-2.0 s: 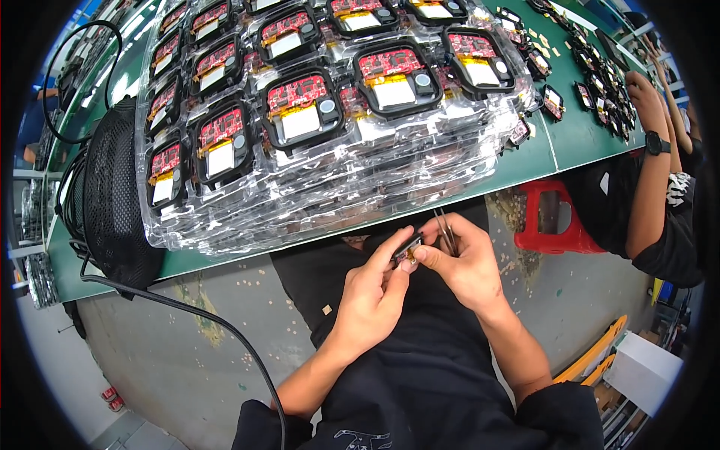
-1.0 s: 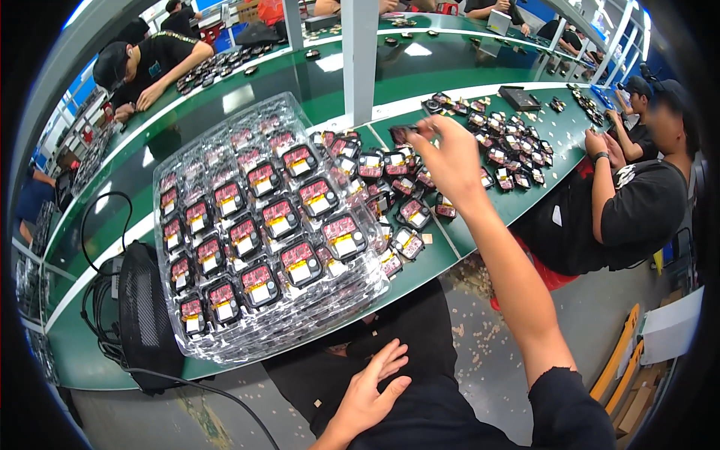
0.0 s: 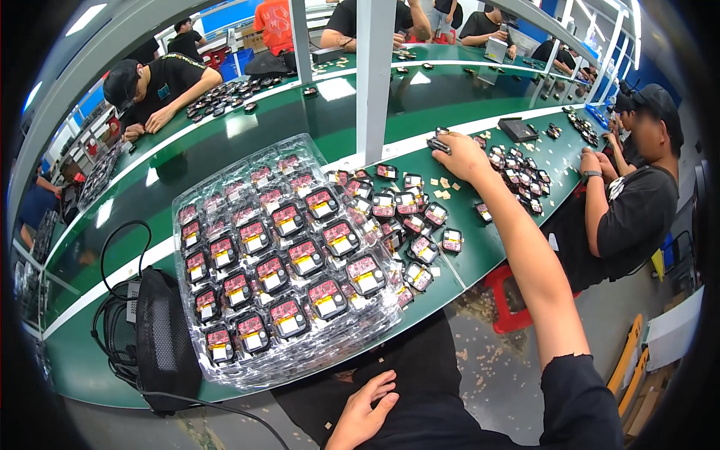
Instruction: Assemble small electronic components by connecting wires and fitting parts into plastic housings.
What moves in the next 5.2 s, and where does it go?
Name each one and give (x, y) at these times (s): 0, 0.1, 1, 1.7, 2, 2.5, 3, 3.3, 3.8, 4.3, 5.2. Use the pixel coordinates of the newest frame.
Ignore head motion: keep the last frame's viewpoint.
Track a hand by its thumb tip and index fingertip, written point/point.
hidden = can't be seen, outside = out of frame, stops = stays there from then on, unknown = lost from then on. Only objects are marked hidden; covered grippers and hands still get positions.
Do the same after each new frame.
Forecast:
metal tweezers: hidden hidden (453, 351) (414, 369) (404, 374) (397, 375) (397, 377) (397, 377) (393, 385) (396, 377) (392, 384)
black housing with red circuit board: (439, 145) (434, 146) (428, 374) (389, 380) (387, 380) (387, 382) stops
left hand: (393, 395)/(389, 372) (392, 397)/(389, 375) (416, 401)/(410, 366) (388, 384)/(387, 365) (386, 385)/(382, 367) (385, 388)/(380, 369) (383, 388)/(377, 368) (385, 389)/(379, 371) (385, 393)/(382, 374) stops
right hand: (438, 149)/(442, 134) (431, 153)/(439, 144) (438, 363)/(424, 357) (415, 380)/(408, 367) (417, 379)/(411, 364) (415, 379)/(407, 365) (417, 379)/(406, 367) (419, 380)/(407, 366) (417, 384)/(400, 371) (421, 379)/(405, 362) (414, 382)/(400, 369)

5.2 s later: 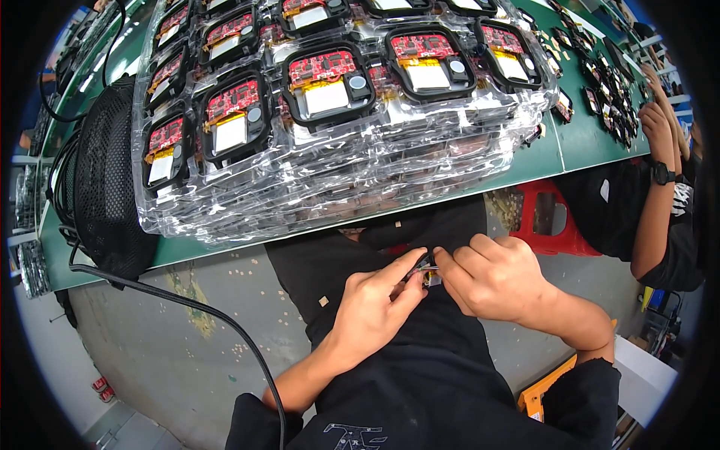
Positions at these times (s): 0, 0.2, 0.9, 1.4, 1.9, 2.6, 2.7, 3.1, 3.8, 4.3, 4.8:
metal tweezers: (429, 269) (429, 270) (435, 267) (432, 265) (431, 261) (425, 264) (425, 264) (435, 254) (428, 254) (443, 252) (475, 220)
black housing with red circuit board: (422, 271) (421, 272) (419, 268) (417, 266) (415, 262) (415, 263) (415, 264) (416, 260) (413, 258) (411, 250) (401, 246)
left hand: (416, 278)/(420, 250) (415, 278)/(419, 251) (416, 277)/(415, 243) (419, 275)/(414, 240) (414, 269)/(407, 237) (416, 271)/(411, 241) (417, 270)/(411, 240) (416, 267)/(412, 235) (412, 264)/(411, 236) (409, 256)/(406, 228) (397, 249)/(396, 223)
right hand: (457, 275)/(446, 250) (451, 275)/(444, 253) (448, 275)/(451, 247) (442, 275)/(443, 248) (440, 271)/(445, 247) (436, 272)/(437, 254) (436, 270)/(438, 255) (446, 262)/(446, 243) (443, 264)/(443, 249) (452, 261)/(453, 254) (479, 233)/(481, 215)

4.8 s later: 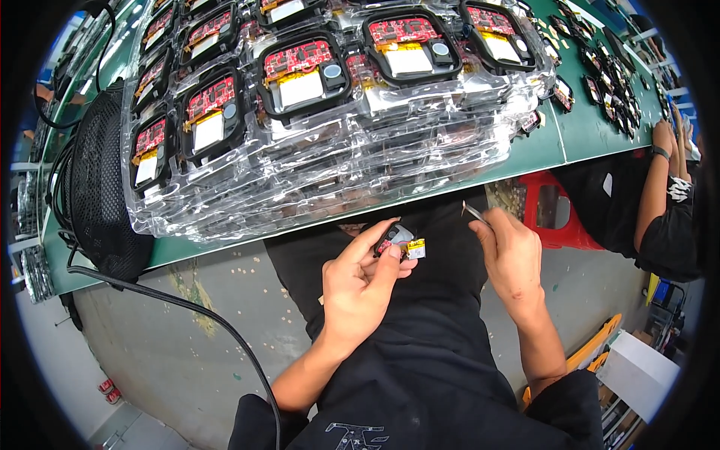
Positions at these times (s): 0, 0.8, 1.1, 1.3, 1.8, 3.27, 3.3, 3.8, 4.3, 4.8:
metal tweezers: (475, 214) (452, 206) (457, 209) (460, 224) hidden hidden hidden hidden hidden hidden
black housing with red circuit board: (397, 242) (396, 246) (395, 246) (396, 243) (394, 242) (396, 241) (396, 241) (400, 245) (438, 263) (586, 78)
left hand: (393, 246)/(391, 218) (395, 251)/(394, 229) (393, 249)/(392, 230) (394, 247)/(391, 229) (394, 246)/(391, 228) (398, 246)/(395, 221) (399, 246)/(395, 220) (403, 258)/(398, 226) (426, 277)/(426, 237) (436, 289)/(421, 235)
right hand: (478, 227)/(480, 209) (447, 203)/(435, 192) (441, 207)/(433, 196) (437, 213)/(431, 193) (429, 230)/(422, 251) (420, 249)/(419, 240) (419, 250)/(418, 240) (413, 247)/(418, 238) (437, 266)/(442, 253) (581, 88)/(589, 87)

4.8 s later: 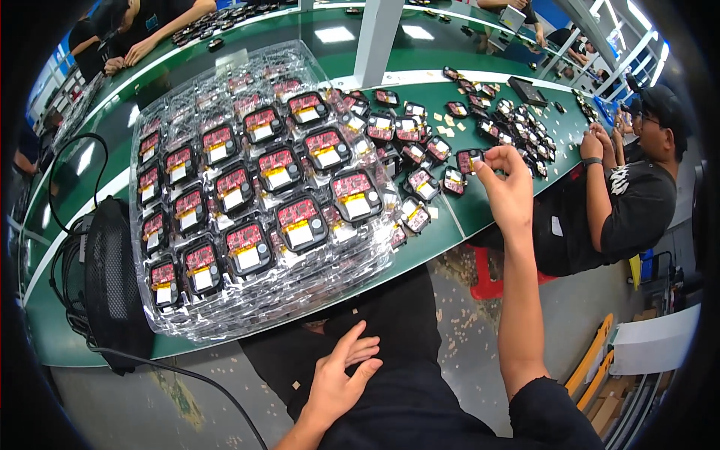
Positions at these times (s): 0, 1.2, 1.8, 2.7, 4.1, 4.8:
black housing with red circuit board: hidden hidden hidden (380, 349) (342, 330) (345, 329)
left hand: (382, 360)/(362, 322) (367, 354)/(356, 325) (360, 352)/(355, 329) (357, 376)/(365, 317) (349, 339)/(342, 308) (353, 337)/(341, 308)
right hand: (478, 162)/(486, 157) (466, 141)/(476, 122) (463, 103)/(475, 106) (382, 375)/(375, 329) (381, 335)/(374, 314) (377, 330)/(376, 318)

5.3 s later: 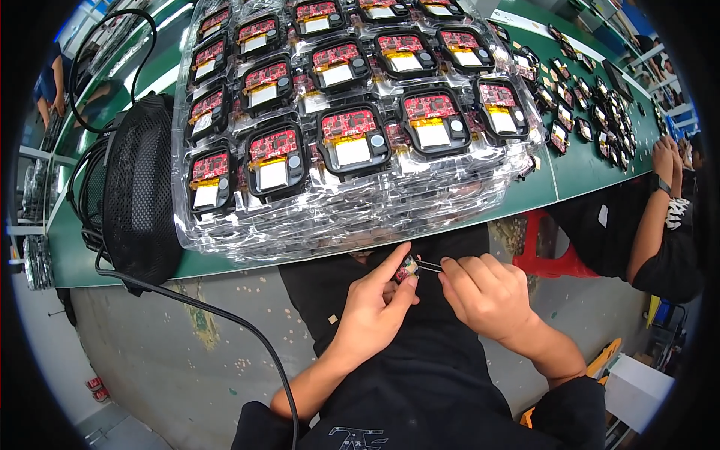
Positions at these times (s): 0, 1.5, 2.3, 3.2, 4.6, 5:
metal tweezers: (430, 267) (447, 242) hidden hidden hidden hidden
black housing with red circuit board: (406, 270) (403, 267) (401, 270) (397, 278) (410, 287) (412, 289)
left hand: (412, 282)/(408, 244) (393, 270)/(401, 244) (397, 273)/(399, 251) (401, 281)/(399, 260) (413, 289)/(413, 271) (418, 293)/(419, 273)
right hand: (447, 276)/(451, 263) (448, 249)/(453, 245) (431, 278)/(427, 265) (417, 277)/(415, 270) (423, 289)/(426, 273) (427, 292)/(430, 282)

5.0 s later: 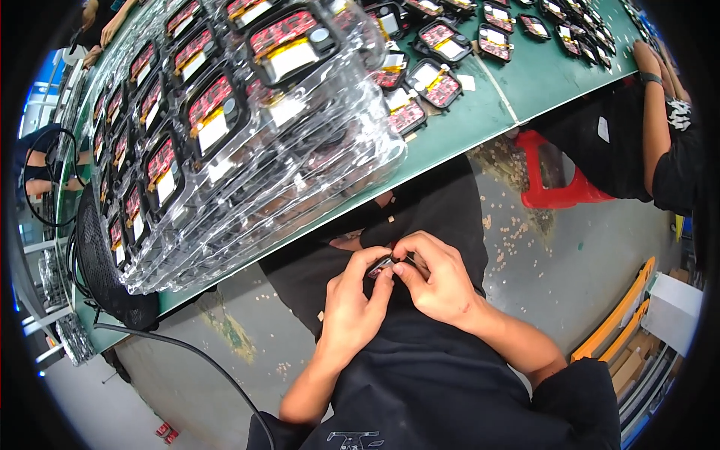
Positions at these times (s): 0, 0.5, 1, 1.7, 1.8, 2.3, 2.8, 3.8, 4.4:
metal tweezers: hidden hidden hidden hidden hidden (370, 11) (371, 25) (539, 38) hidden
black housing with red circuit board: (381, 268) (377, 271) (364, 270) (518, 149) (492, 59) hidden hidden hidden hidden
left hand: (390, 270)/(386, 249) (386, 273)/(383, 253) (376, 269)/(374, 255) outside unknown
right hand: (401, 267)/(399, 256) (394, 272)/(400, 262) (384, 278)/(388, 264) (542, 156)/(560, 151) (527, 74)/(536, 65) (389, 32)/(388, 16) (397, 42)/(402, 27) (533, 35)/(532, 25) outside

